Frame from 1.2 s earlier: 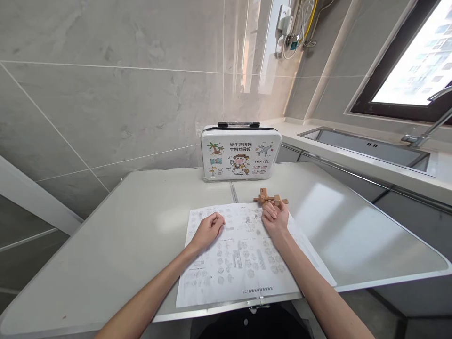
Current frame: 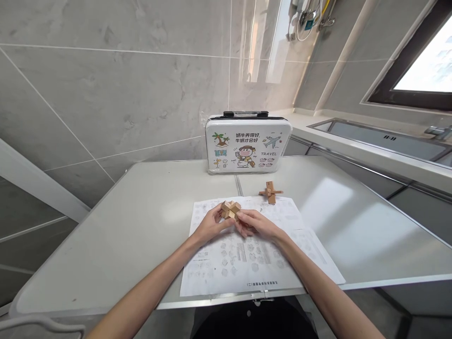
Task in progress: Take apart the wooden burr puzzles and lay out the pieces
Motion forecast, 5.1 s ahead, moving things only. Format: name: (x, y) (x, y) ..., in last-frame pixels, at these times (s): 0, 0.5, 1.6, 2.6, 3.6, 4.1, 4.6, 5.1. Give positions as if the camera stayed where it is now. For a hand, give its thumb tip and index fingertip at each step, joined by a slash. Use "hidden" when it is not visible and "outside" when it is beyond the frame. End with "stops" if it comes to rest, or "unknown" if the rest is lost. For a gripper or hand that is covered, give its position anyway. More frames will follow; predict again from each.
small light wooden burr puzzle: (230, 210) (229, 209) (232, 202) (225, 207) (226, 211) (225, 211) (205, 201) (203, 201)
left hand: (237, 220)/(238, 209) (239, 220)/(231, 209) (230, 209)/(227, 203) (215, 206)/(213, 210) (229, 223)/(226, 203) (233, 222)/(229, 201) (213, 208)/(207, 191) (212, 205)/(205, 189)
right hand: (237, 214)/(240, 230) (235, 215)/(233, 211) (239, 207)/(238, 204) (241, 213)/(243, 212) (237, 217)/(240, 215) (235, 219)/(233, 215) (238, 216)/(234, 212) (240, 211)/(238, 212)

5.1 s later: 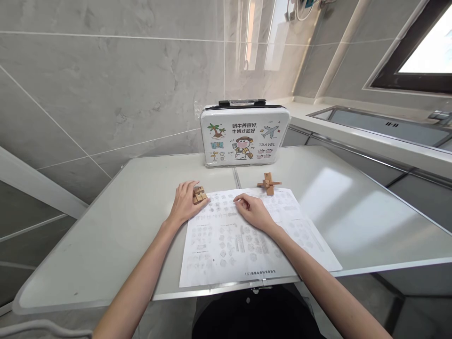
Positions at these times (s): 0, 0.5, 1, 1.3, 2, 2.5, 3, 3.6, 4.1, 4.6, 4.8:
brown wooden cross burr puzzle: (268, 184) (268, 184) (269, 181) (266, 181) (232, 209) (228, 209) (228, 208) (228, 204) (237, 191) (239, 189) (236, 192)
left hand: (208, 199)/(201, 183) (220, 206)/(222, 206) (224, 211)/(226, 214) (225, 211)/(226, 213) (232, 230)/(234, 192) (233, 232)/(235, 200) (234, 228)/(232, 197) (232, 219)/(231, 190) (227, 203)/(227, 201) (230, 209)/(226, 203) (228, 207)/(225, 205)
right hand: (237, 203)/(235, 205) (261, 180)/(257, 185) (264, 181)/(265, 184) (260, 180)/(262, 187) (242, 213)/(253, 215) (236, 208)/(247, 217) (235, 205)/(243, 215) (237, 201)/(245, 212) (245, 191)/(251, 202) stops

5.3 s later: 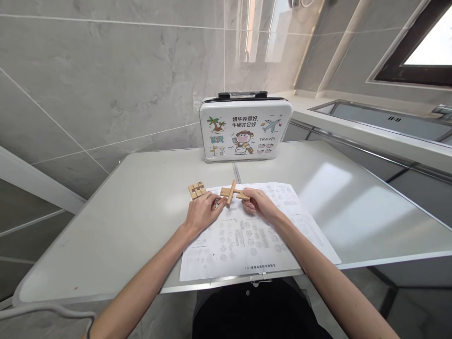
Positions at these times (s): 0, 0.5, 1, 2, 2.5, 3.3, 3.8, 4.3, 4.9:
brown wooden cross burr puzzle: (234, 194) (233, 196) (232, 203) (243, 182) (242, 183) (234, 196) (234, 198) (233, 201) (226, 200)
slotted wooden puzzle piece: hidden hidden hidden (230, 214) (227, 208) (225, 205) (224, 202) (224, 202) (218, 200)
left hand: (225, 202)/(220, 203) (222, 193)/(220, 184) (235, 221)/(231, 189) (234, 234)/(238, 199) (234, 223)/(233, 193) (236, 221)/(231, 188) (229, 220)/(225, 185) (209, 192)/(205, 177) (205, 191)/(207, 182)
right hand: (243, 190)/(250, 201) (242, 192)/(252, 204) (239, 199)/(250, 208) (251, 182)/(252, 194) (250, 183)/(252, 195) (237, 202)/(249, 209) (235, 204)/(243, 206) (230, 212)/(234, 201) (214, 212)/(222, 196)

